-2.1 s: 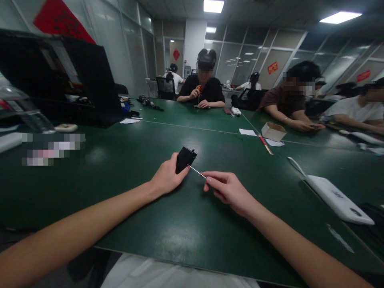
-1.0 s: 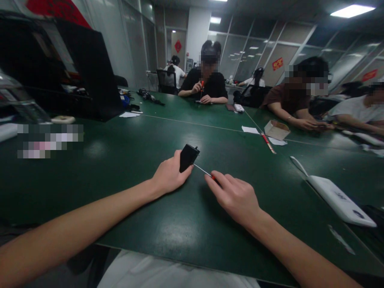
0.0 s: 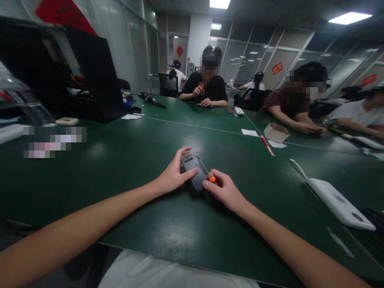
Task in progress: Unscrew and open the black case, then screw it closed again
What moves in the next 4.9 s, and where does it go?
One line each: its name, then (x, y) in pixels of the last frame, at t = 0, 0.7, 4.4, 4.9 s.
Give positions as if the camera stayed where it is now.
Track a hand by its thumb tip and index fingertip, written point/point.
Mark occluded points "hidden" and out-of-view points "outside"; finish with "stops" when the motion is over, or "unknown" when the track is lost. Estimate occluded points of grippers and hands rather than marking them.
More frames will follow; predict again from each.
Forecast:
orange-handled screwdriver: (210, 175) (222, 159) (229, 167) (228, 167)
black case body with circuit board: (196, 173) (196, 181) (190, 180) (190, 180)
smartphone with lit screen: (55, 142) (55, 142) hidden (73, 147)
left hand: (197, 170)/(193, 151) (200, 186)/(200, 174) unknown
right hand: (202, 182)/(210, 185) (222, 159)/(225, 154) (231, 156)/(237, 150) (231, 156)/(237, 150)

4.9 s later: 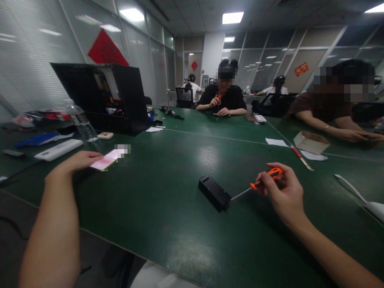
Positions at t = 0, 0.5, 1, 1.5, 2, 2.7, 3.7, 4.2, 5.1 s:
orange-handled screwdriver: (257, 185) (257, 185) (257, 185) (256, 185) (257, 185) (257, 184) (274, 189) (254, 184) (244, 190)
left hand: (105, 157)/(101, 156) (102, 159)/(97, 158) (103, 160)/(98, 158) (104, 162)/(100, 158) (104, 162)/(100, 157) (103, 162)/(99, 157) (220, 206)/(226, 184) (226, 201)/(226, 188) (226, 200)/(227, 186)
right hand: (260, 173)/(266, 165) (260, 173)/(266, 165) (261, 173)/(267, 165) (261, 173)/(267, 166) (261, 174)/(266, 166) (260, 174)/(266, 166) (268, 182)/(281, 172) (255, 170)/(257, 169) (242, 190)/(248, 188)

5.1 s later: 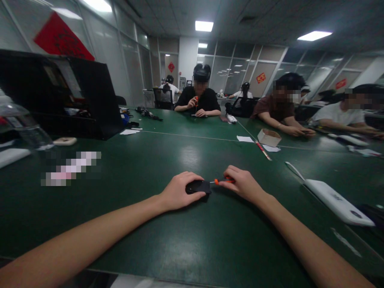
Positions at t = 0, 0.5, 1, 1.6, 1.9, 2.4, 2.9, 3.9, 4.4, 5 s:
orange-handled screwdriver: (218, 182) (209, 181) (208, 179) (220, 170) (235, 190) stops
black case body with circuit board: (199, 190) (199, 191) (200, 193) (195, 192) (194, 191) (200, 184) (210, 179) (206, 180) (206, 176) (209, 176)
black case cover: (199, 186) (199, 187) (201, 188) (174, 166) (173, 166) (180, 166) (190, 172) (198, 178) (199, 175) (199, 171)
left hand: (204, 194)/(205, 181) (205, 197)/(207, 180) (204, 197)/(208, 180) (172, 153)/(181, 158) (172, 159)/(182, 158) (177, 158)/(185, 156) (188, 168)/(194, 163) (197, 176)/(197, 165) (200, 177)/(201, 170) (199, 177)/(198, 171)
right hand: (219, 183)/(224, 181) (214, 184)/(211, 180) (211, 188)/(206, 183) (222, 176)/(223, 175) (205, 205)/(206, 178) (207, 190)/(207, 179) (216, 175)/(208, 173) (204, 186)/(205, 170) (203, 186)/(207, 169) (205, 185)/(209, 170)

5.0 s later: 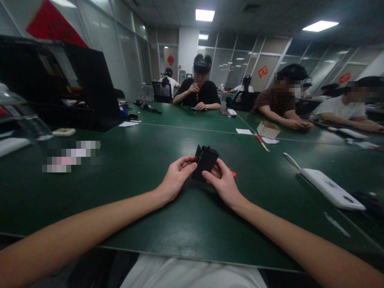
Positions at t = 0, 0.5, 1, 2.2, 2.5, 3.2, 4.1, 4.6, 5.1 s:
black case body with circuit board: (207, 164) (205, 167) (207, 177) (205, 182) (208, 174) (206, 172) (206, 174) (203, 175) (201, 177)
black case cover: (197, 158) (202, 166) (208, 173) (206, 177) (210, 172) (207, 170) (208, 172) (204, 173) (202, 174)
left hand: (197, 163)/(196, 158) (204, 176)/(197, 164) (205, 179)/(205, 163) (200, 165)/(205, 164) (208, 188)/(210, 171) (208, 190)/(209, 169) (206, 177)/(209, 170) (209, 176)/(208, 170) (209, 180)/(208, 169)
right hand: (203, 171)/(206, 157) (205, 176)/(201, 162) (207, 170)/(199, 163) (205, 170)/(196, 164) (209, 163)/(197, 165) (208, 166)/(201, 160) (207, 171)/(201, 163) (208, 166)/(197, 162) (204, 169)/(197, 163)

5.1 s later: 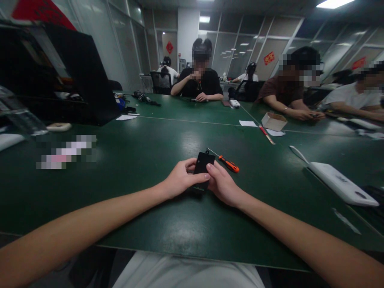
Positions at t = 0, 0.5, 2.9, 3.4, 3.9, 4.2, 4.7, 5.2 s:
orange-handled screwdriver: (224, 161) (224, 161) (224, 161) (224, 161) (224, 161) (222, 161) (214, 166) (217, 166)
black case body with circuit board: (202, 173) (202, 177) (189, 167) (189, 167) (189, 166) (186, 162) (181, 155) (181, 156)
black case cover: (203, 170) (203, 173) (189, 162) (190, 163) (190, 162) (187, 159) (184, 154) (184, 154)
left hand: (211, 177)/(210, 165) (204, 164)/(208, 170) (194, 154)/(194, 160) (194, 155)/(194, 160) (195, 155)/(194, 159) (193, 154)/(190, 154) (187, 148)/(184, 148) (189, 148)/(185, 149)

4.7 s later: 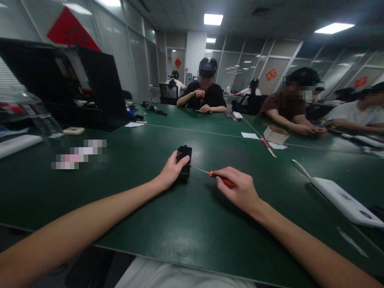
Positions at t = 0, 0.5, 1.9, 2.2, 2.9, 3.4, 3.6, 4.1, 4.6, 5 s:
orange-handled screwdriver: (214, 175) (217, 175) (207, 180) (207, 181) (207, 180) (206, 181) (205, 182) (208, 182) (220, 173) (214, 177)
left hand: (190, 156)/(187, 157) (191, 157)/(187, 157) (191, 163)/(184, 158) stops
right hand: (218, 178)/(212, 175) (222, 179)/(215, 176) (211, 187)/(201, 178) (212, 188)/(201, 177) (208, 184)/(201, 177) (209, 185)/(200, 178) (211, 190)/(201, 178) (215, 188)/(202, 179) (219, 174)/(213, 164) (213, 180)/(206, 173)

